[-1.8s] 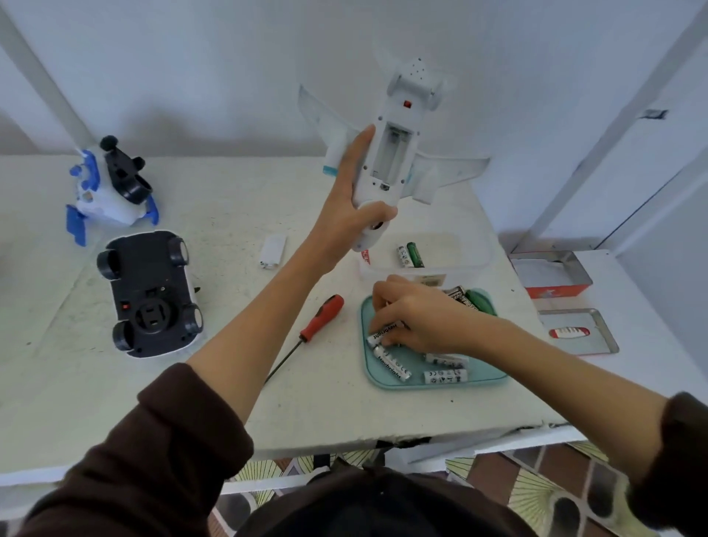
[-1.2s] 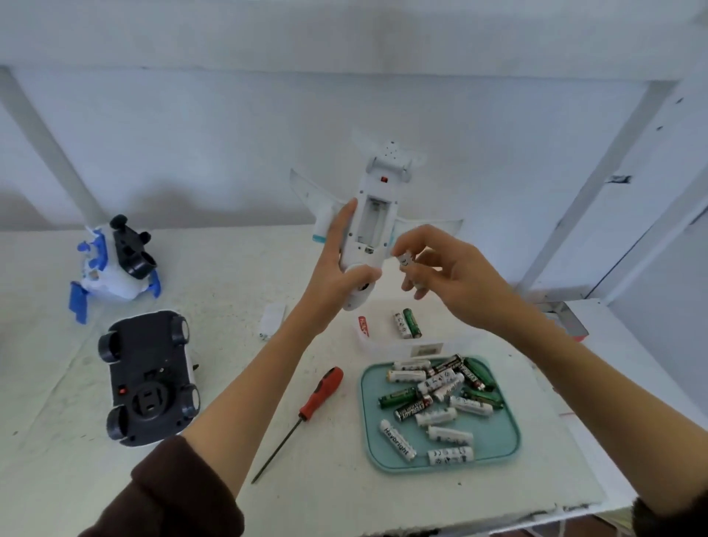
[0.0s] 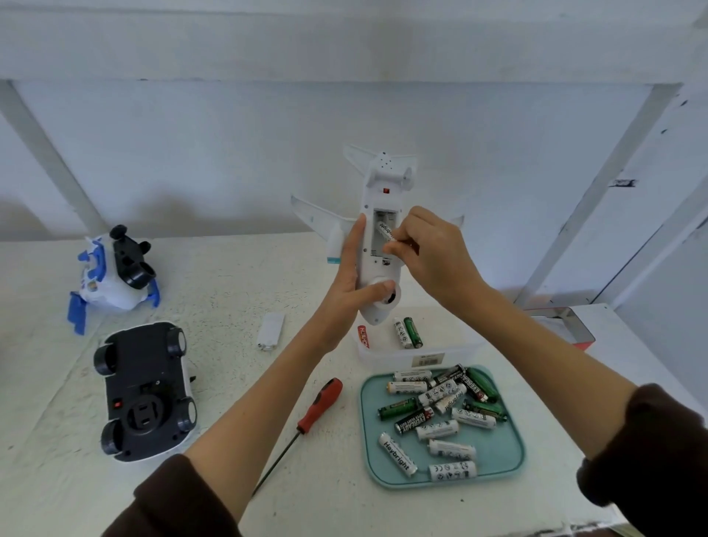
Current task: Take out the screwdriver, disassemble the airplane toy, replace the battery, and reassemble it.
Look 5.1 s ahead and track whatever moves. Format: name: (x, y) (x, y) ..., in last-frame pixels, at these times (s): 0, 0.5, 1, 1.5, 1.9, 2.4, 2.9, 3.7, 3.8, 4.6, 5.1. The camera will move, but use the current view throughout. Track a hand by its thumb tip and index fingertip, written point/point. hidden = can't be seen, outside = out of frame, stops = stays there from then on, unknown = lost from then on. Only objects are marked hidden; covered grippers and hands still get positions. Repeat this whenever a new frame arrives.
white toy airplane: (383, 238) (388, 235) (389, 236) (391, 236) (394, 238) (384, 253) (379, 253) (373, 251) (376, 252) (383, 253) (386, 253)
white AA battery: (386, 231) (392, 222) (387, 231) (391, 231) (394, 233) (381, 249) (376, 249) (371, 244) (373, 244) (381, 246) (384, 247)
black AA battery: (414, 420) (414, 420) (414, 420) (414, 420) (414, 420) (411, 423) (411, 411) (387, 254) (387, 250) (389, 246) (394, 246)
left hand: (399, 283)/(370, 215) (405, 282)/(382, 215) (404, 284)/(381, 214) (401, 290)/(384, 217) (403, 293)/(386, 219) (393, 302)/(367, 236) (397, 301)/(362, 235) (387, 299)/(355, 235) (388, 300)/(358, 235) (395, 302)/(370, 236) (398, 304)/(377, 235)
right hand: (389, 242)/(401, 246) (389, 241)/(402, 249) (393, 245)/(393, 242) (394, 237)/(396, 254) (396, 236)/(399, 249) (410, 405)/(396, 400) (411, 416)/(406, 406) (397, 256)/(390, 241) (395, 254)/(392, 241) (386, 273)/(380, 266) (392, 270)/(384, 265)

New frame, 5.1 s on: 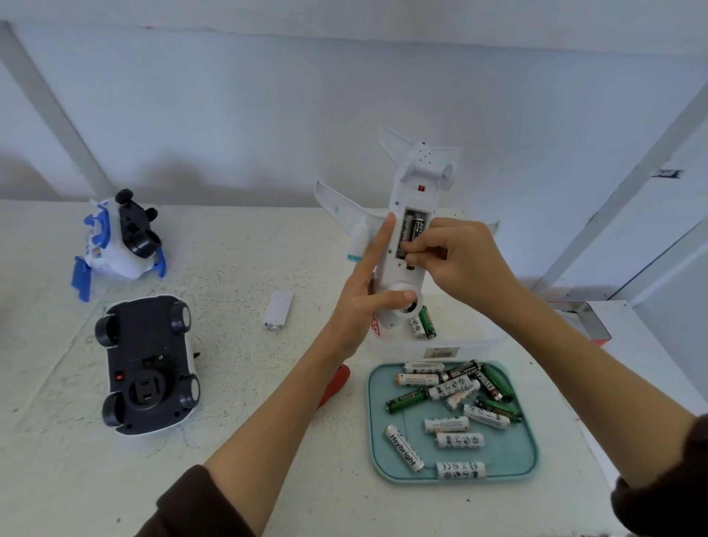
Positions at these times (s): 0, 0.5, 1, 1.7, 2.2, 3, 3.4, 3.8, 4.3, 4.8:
white toy airplane: (407, 237) (409, 239) (406, 237) (403, 237) (402, 237) (401, 236) (388, 208) (258, 172) (151, 220) (176, 224)
black AA battery: (417, 229) (418, 238) (412, 236) (411, 236) (411, 243) (403, 215) (399, 200) (259, 167) (141, 217) (170, 220)
green AA battery: (407, 400) (407, 400) (407, 400) (420, 337) (407, 223) (399, 231) (383, 203) (249, 168) (137, 218) (165, 221)
left hand: (416, 293)/(399, 216) (419, 292)/(401, 216) (416, 291)/(385, 216) (412, 292)/(382, 216) (410, 290)/(385, 216) (409, 291)/(386, 216) (397, 267)/(370, 189) (286, 235)/(224, 155) (199, 278)/(119, 209) (222, 283)/(145, 215)
right hand: (412, 255)/(403, 249) (409, 247)/(403, 237) (415, 364)/(410, 360) (411, 350)/(409, 335) (402, 216)/(420, 209) (402, 222)/(406, 230) (391, 205)/(394, 206) (340, 232)/(331, 225) (264, 302)/(277, 296) (271, 312)/(269, 298)

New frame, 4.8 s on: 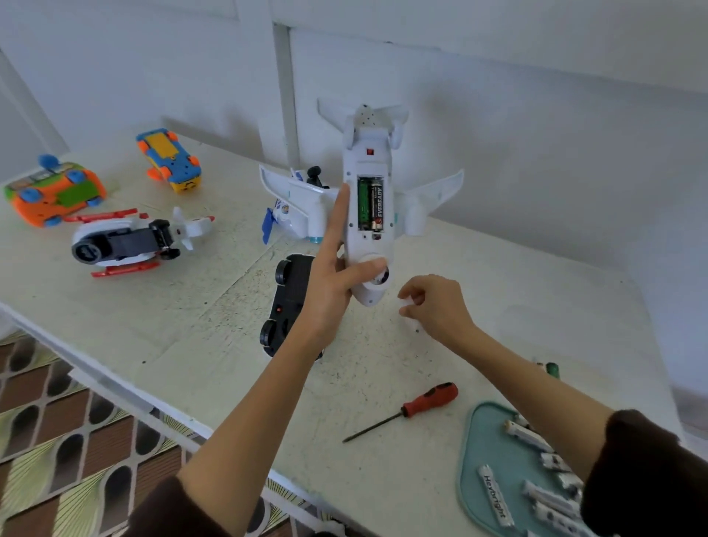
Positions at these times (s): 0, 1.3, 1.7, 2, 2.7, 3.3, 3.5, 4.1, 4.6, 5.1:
white toy airplane: (370, 207) (420, 265) stops
green AA battery: (364, 203) (412, 272) (414, 271) (415, 270) hidden hidden hidden hidden hidden hidden
white battery cover: (414, 316) (426, 267) (427, 264) (428, 264) (424, 263) stops
left hand: (387, 267)/(348, 193) (437, 318)/(407, 250) stops
right hand: (399, 308)/(401, 295) (433, 276)/(438, 259) (436, 274)/(441, 259) (437, 273)/(441, 259) (423, 288)/(430, 254) (418, 285)/(423, 259) (416, 285)/(423, 259) (414, 283)/(423, 258) (412, 284)/(419, 265) (414, 287)/(417, 284)

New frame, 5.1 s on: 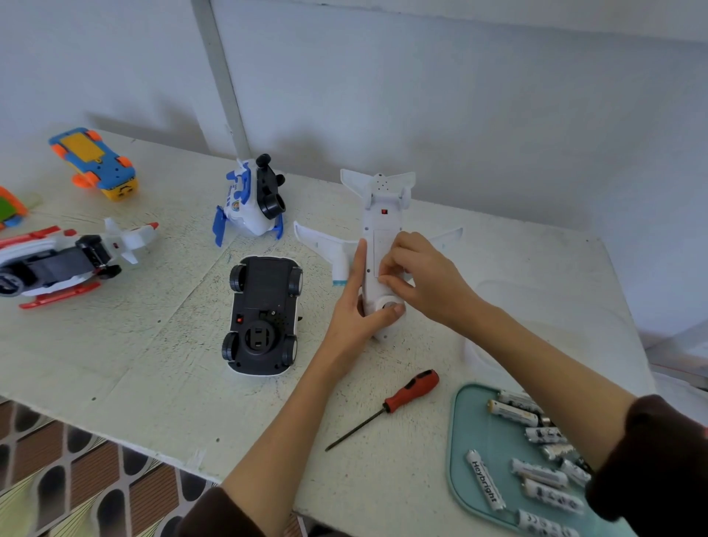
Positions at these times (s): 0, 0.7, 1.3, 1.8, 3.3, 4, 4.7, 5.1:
red-handled screwdriver: (388, 406) (388, 406) (388, 401) (430, 279) (417, 265) (415, 256) (421, 253) (424, 255)
right hand: (382, 276)/(385, 272) (391, 271)/(383, 251) (406, 414)/(397, 396) (433, 288)/(435, 272) (391, 230)/(428, 234) (400, 218)/(433, 219) (423, 235)/(422, 228) (421, 241)/(433, 230)

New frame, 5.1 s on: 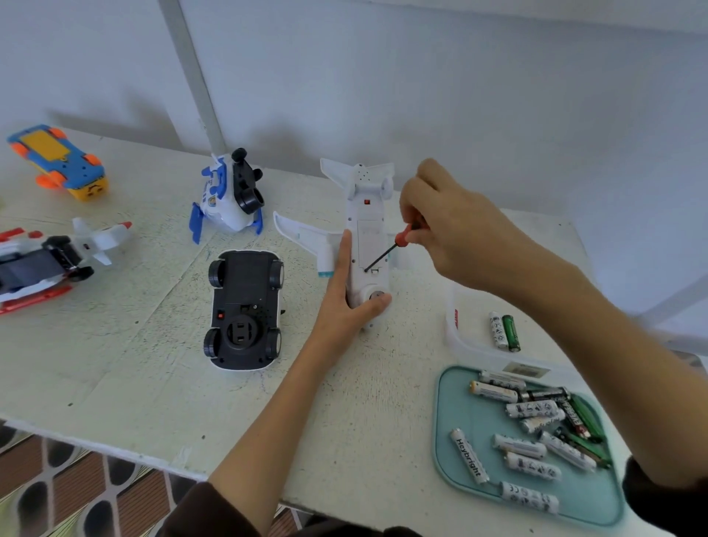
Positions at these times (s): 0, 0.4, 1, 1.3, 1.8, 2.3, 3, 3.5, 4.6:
white toy airplane: (368, 245) (369, 244) (371, 245) (373, 247) (373, 245) (362, 218) (384, 194) (375, 170) (386, 208)
white battery cover: (370, 246) (370, 245) (373, 246) (373, 248) (374, 246) (362, 221) hidden hidden hidden
red-handled screwdriver: (402, 239) (409, 249) (446, 289) (406, 391) (396, 399) stops
left hand: (393, 294)/(351, 228) (393, 294)/(352, 228) (398, 297)/(355, 230) (396, 295)/(355, 230) (394, 295)/(354, 232) (372, 263)/(339, 199) (390, 239)/(304, 158) (408, 239)/(319, 187) (393, 241)/(345, 203)
right hand: (398, 227)/(409, 215) (406, 231)/(427, 224) (447, 298)/(440, 285) (409, 388)/(398, 373) (394, 393)/(390, 382) (374, 216)/(359, 205) (321, 164)/(318, 111) (402, 151)/(408, 120) (410, 231)/(409, 210)

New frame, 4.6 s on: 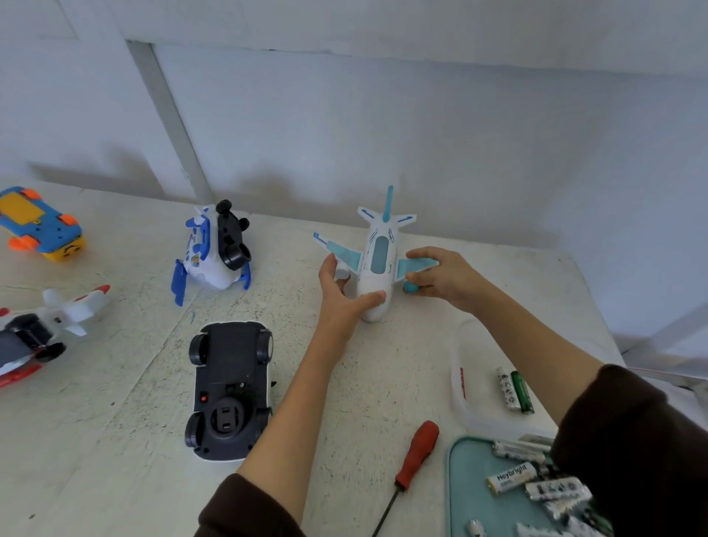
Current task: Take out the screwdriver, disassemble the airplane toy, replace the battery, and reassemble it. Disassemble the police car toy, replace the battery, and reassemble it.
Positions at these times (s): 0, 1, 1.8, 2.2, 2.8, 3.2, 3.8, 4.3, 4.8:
red-handled screwdriver: (402, 483) (402, 483) (402, 483) (402, 483) (402, 483) (401, 484) (361, 398) (351, 386) (344, 382)
toy police car with black underside: (230, 389) (230, 389) (255, 387) (288, 378) (272, 371) (272, 378) (271, 375) stops
left hand: (388, 295)/(336, 253) (274, 296)/(214, 237) (265, 397)/(216, 336) (315, 387)/(251, 317) (297, 380)/(236, 326) (295, 386)/(233, 335) (291, 386)/(232, 338) (293, 385)/(231, 336) (295, 388)/(237, 334)
right hand: (406, 280)/(404, 257) (274, 310)/(255, 289) (272, 347)/(240, 338) (300, 338)/(266, 330) (335, 377)/(304, 358) (404, 476)/(381, 460) (360, 400)/(372, 398) (351, 386)/(364, 386) (346, 380)/(358, 384)

